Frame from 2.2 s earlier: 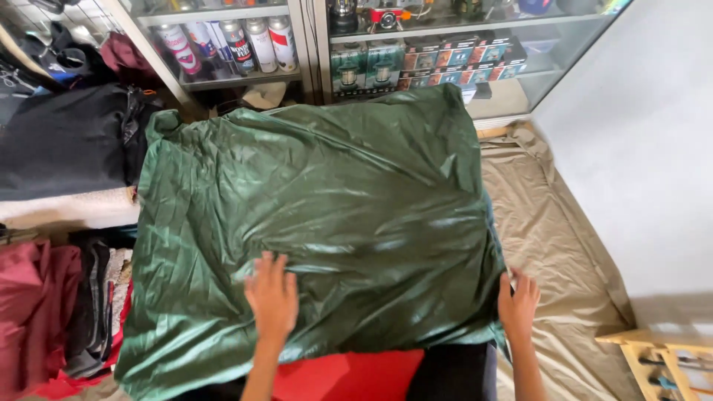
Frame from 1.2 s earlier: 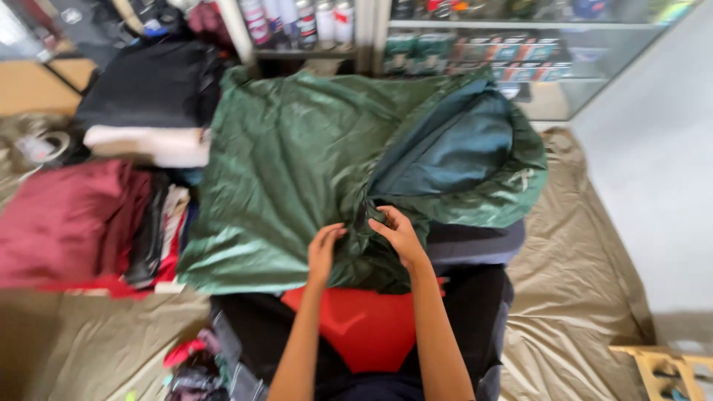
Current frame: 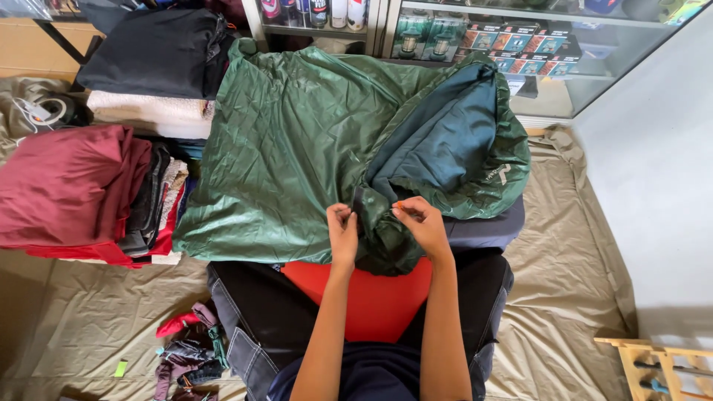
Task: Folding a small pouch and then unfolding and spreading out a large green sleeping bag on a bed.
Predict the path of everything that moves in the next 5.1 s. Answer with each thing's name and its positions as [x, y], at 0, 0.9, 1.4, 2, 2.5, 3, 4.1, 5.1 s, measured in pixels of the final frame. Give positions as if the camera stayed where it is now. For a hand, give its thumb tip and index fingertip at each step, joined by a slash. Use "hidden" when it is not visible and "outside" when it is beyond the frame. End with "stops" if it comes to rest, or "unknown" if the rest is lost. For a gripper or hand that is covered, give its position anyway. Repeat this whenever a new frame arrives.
green sleeping bag with blue lining: [351, 156] [350, 158] [354, 157] [352, 157] [360, 154] [357, 154] [360, 142] [355, 142]
left hand: [351, 212]/[350, 210] [384, 218]/[379, 223] [393, 226]/[390, 230] [387, 212]/[392, 220] [406, 223]/[409, 228] [396, 227]/[396, 234] [374, 205]/[374, 210] [348, 213]/[346, 219]
right hand: [391, 211]/[394, 206] [397, 201]/[395, 186] [435, 194]/[438, 185] [492, 203]/[493, 201] [402, 209]/[407, 212] [477, 195]/[479, 196] [409, 186]/[404, 198] [434, 192]/[426, 195]

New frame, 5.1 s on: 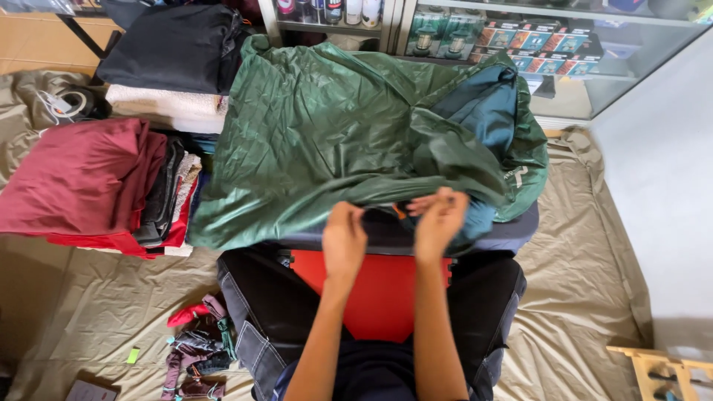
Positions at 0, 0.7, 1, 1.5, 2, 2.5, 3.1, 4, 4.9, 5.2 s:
left hand: [358, 209]/[357, 215] [331, 214]/[334, 219] [325, 216]/[324, 223] [328, 218]/[328, 224] [328, 218]/[332, 219] [330, 216]/[327, 224] [311, 218]/[308, 212] [298, 201]/[296, 197] [361, 219]/[359, 215] [305, 229]/[307, 228]
right hand: [446, 190]/[438, 194] [360, 194]/[358, 201] [368, 195]/[363, 207] [369, 193]/[362, 203] [368, 194]/[363, 199] [373, 197]/[367, 206] [370, 193]/[363, 200] [373, 204]/[373, 201] [378, 203]/[382, 202] [397, 194]/[406, 192]

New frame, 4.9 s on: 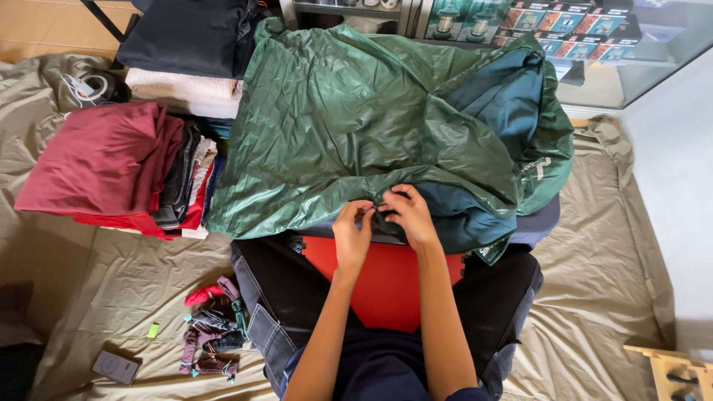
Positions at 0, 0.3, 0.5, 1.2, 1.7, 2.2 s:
green sleeping bag with blue lining: [390, 126] [394, 126] [396, 126] [382, 128] [370, 141] [363, 130]
left hand: [372, 210]/[370, 206] [315, 218]/[317, 217] [284, 225]/[282, 226] [224, 208]/[229, 208] [184, 196]/[182, 194] [185, 89]/[198, 81]
right hand: [389, 194]/[393, 193] [409, 185]/[419, 183] [410, 182]/[419, 185] [434, 189]/[451, 189] [453, 191]/[453, 181] [433, 204]/[427, 200]

